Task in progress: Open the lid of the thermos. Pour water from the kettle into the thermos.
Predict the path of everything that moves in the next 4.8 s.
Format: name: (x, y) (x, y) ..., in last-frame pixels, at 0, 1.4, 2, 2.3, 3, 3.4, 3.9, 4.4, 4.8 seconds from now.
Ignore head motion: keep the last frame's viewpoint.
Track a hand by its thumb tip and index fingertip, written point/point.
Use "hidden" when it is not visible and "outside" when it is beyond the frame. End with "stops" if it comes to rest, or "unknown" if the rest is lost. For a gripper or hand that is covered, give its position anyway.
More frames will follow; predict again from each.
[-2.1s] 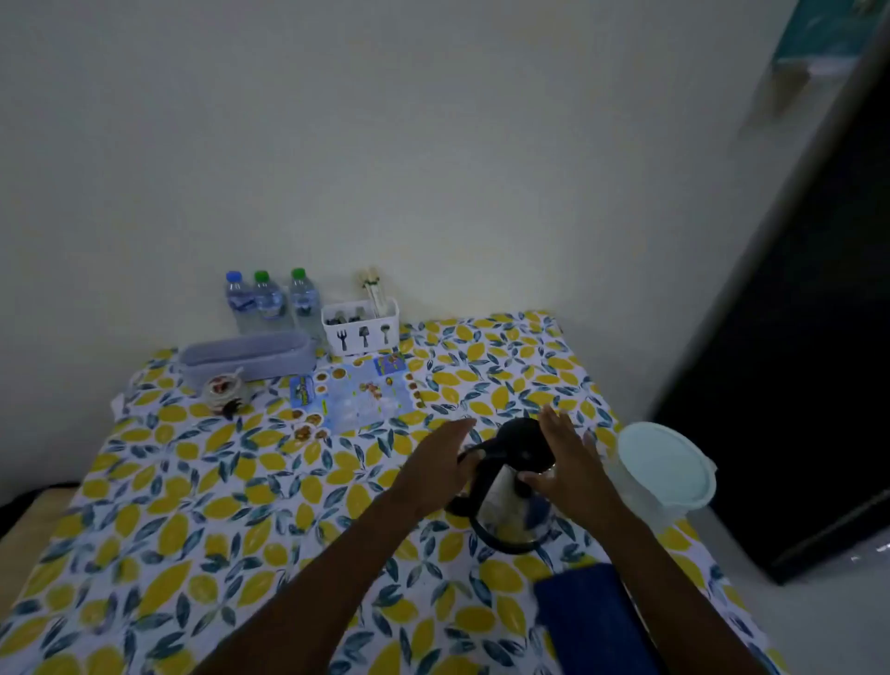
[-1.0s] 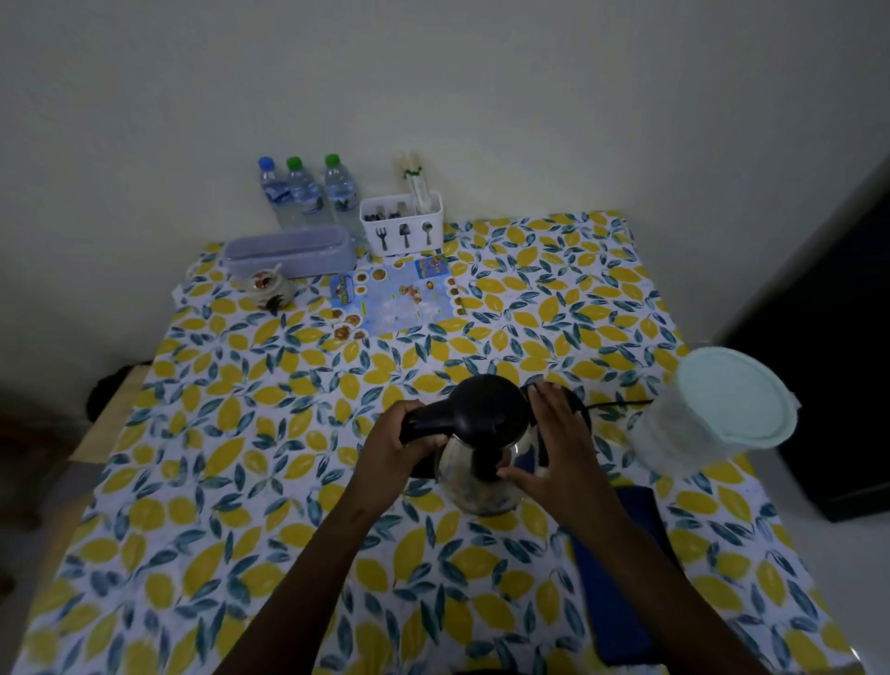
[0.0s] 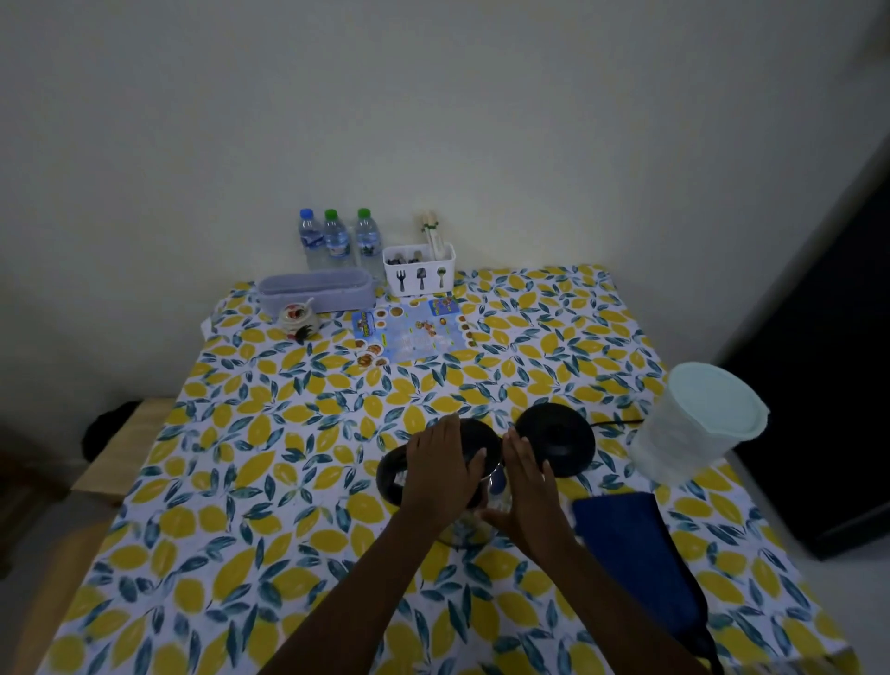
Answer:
clear plastic pitcher with mint lid: (695, 422) (695, 422) (695, 422) (694, 410) (683, 420) (656, 418) (570, 427) (557, 426) (554, 424)
left hand: (482, 443)/(455, 413) (557, 463)/(553, 429) (751, 426)/(733, 392) (769, 441)/(754, 383) (747, 443)/(731, 402) (714, 444)/(704, 382) (618, 441)/(598, 385) (586, 428)/(554, 376) (578, 423)/(544, 380)
right hand: (470, 503)/(507, 436) (608, 526)/(638, 486) (800, 430)/(800, 425) (757, 390)/(741, 392) (746, 404)/(751, 412) (716, 392)/(724, 403) (615, 375)/(624, 386) (578, 362)/(594, 370) (569, 362)/(586, 367)

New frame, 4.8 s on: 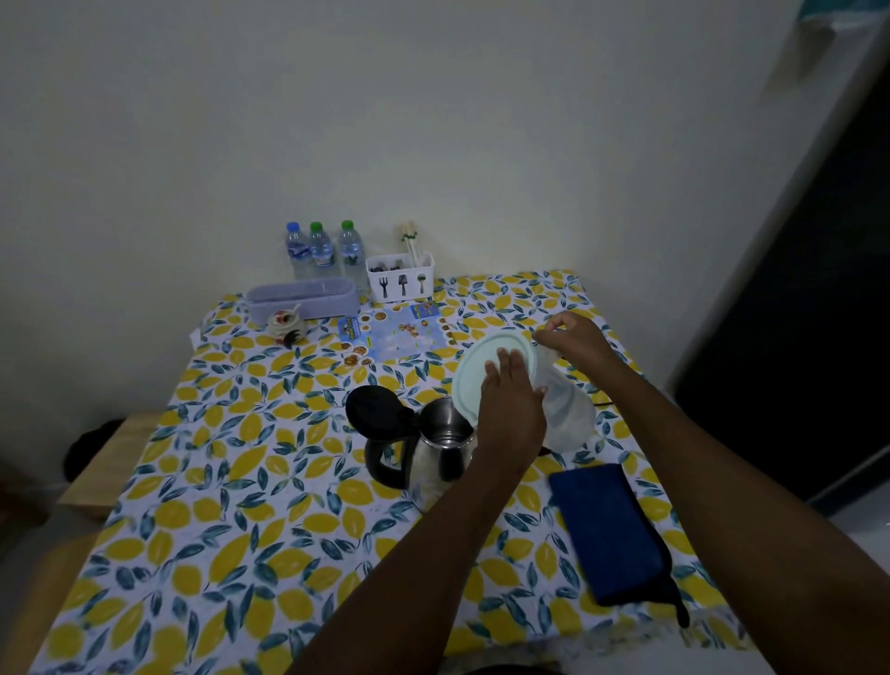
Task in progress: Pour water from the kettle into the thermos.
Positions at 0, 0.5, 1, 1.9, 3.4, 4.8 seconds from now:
clear plastic pitcher with mint lid: (523, 392) (522, 389) (523, 381) (524, 380) (535, 398) (651, 387)
left hand: (541, 384)/(511, 351) (534, 380)/(504, 350) (532, 371)/(498, 341) (531, 372)/(495, 342) (572, 397)/(554, 357) (688, 413)/(682, 375)
right hand: (532, 335)/(546, 339) (522, 332)/(536, 333) (519, 324)/(531, 323) (516, 325)/(527, 323) (577, 350)/(583, 359) (706, 368)/(697, 373)

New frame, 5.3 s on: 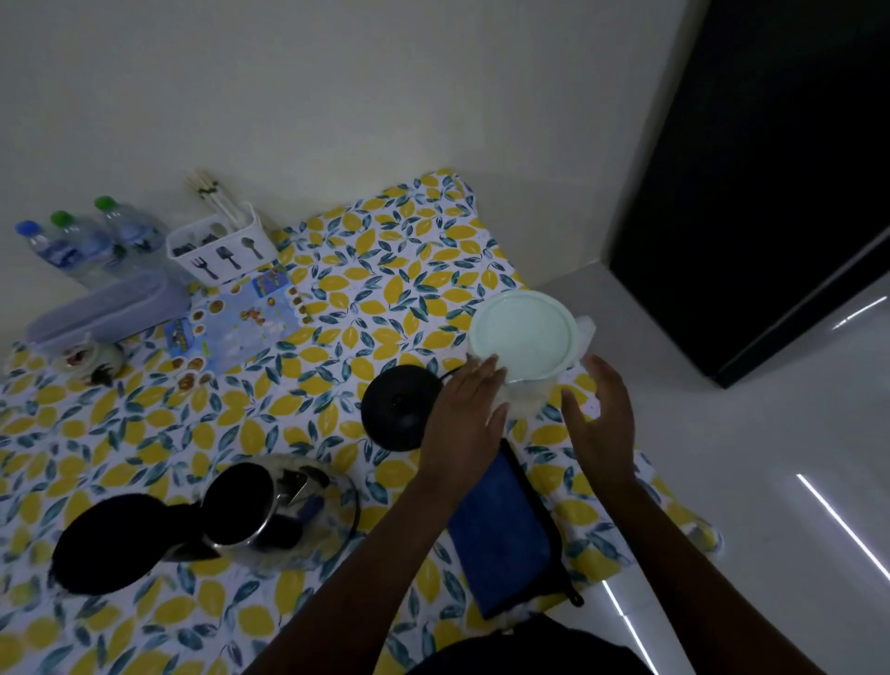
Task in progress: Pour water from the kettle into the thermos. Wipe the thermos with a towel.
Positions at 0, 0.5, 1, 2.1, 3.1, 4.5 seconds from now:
blue towel with black trim: (505, 536) (505, 536) (505, 536) (505, 536) (491, 519) (317, 500)
left hand: (504, 402)/(499, 369) (319, 512)/(320, 475) (86, 566)/(41, 537) (250, 500)/(244, 457) (414, 529)/(425, 504) (243, 504)/(219, 469)
right hand: (567, 392)/(588, 360) (364, 539)/(393, 456) (270, 562)/(305, 464) (284, 553)/(313, 461) (465, 537)/(473, 485) (306, 458)/(294, 469)

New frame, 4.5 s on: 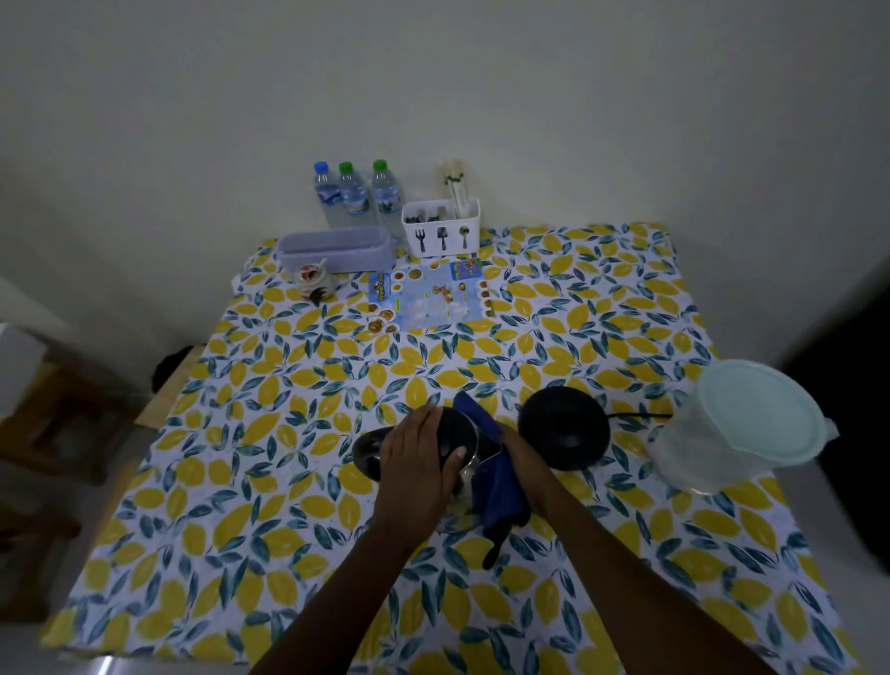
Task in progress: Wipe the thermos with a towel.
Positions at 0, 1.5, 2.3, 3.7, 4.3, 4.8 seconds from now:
blue towel with black trim: (495, 473) (429, 524) (421, 528) (495, 466) (572, 534) (611, 581)
left hand: (457, 445)/(436, 407) (436, 449)/(441, 404) (427, 449)/(440, 404) (436, 462)/(439, 404) (479, 473)/(485, 431) (550, 555)/(559, 516)
right hand: (495, 432)/(480, 437) (404, 512)/(487, 489) (397, 510)/(481, 508) (469, 410)/(472, 429) (569, 504)/(575, 499) (570, 586)/(609, 561)

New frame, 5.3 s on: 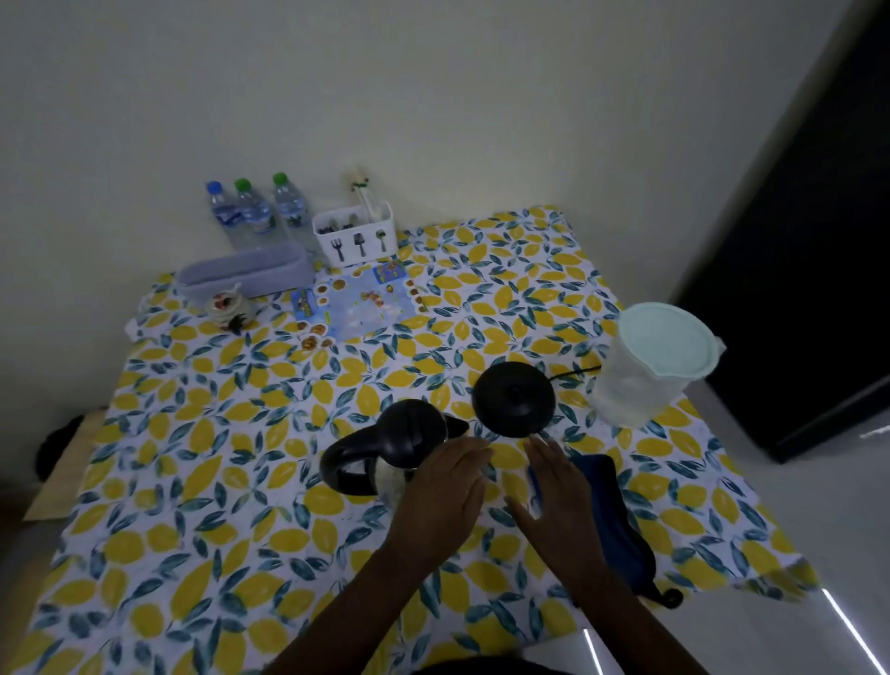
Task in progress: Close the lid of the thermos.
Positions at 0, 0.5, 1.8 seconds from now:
steel kettle with black lid and handle: (409, 454) (412, 461) (513, 370)
left hand: (484, 471)/(491, 443) (373, 460)/(351, 428) (496, 355)/(483, 346)
right hand: (505, 495)/(526, 441) (400, 492)/(418, 413) (527, 384)/(534, 313)

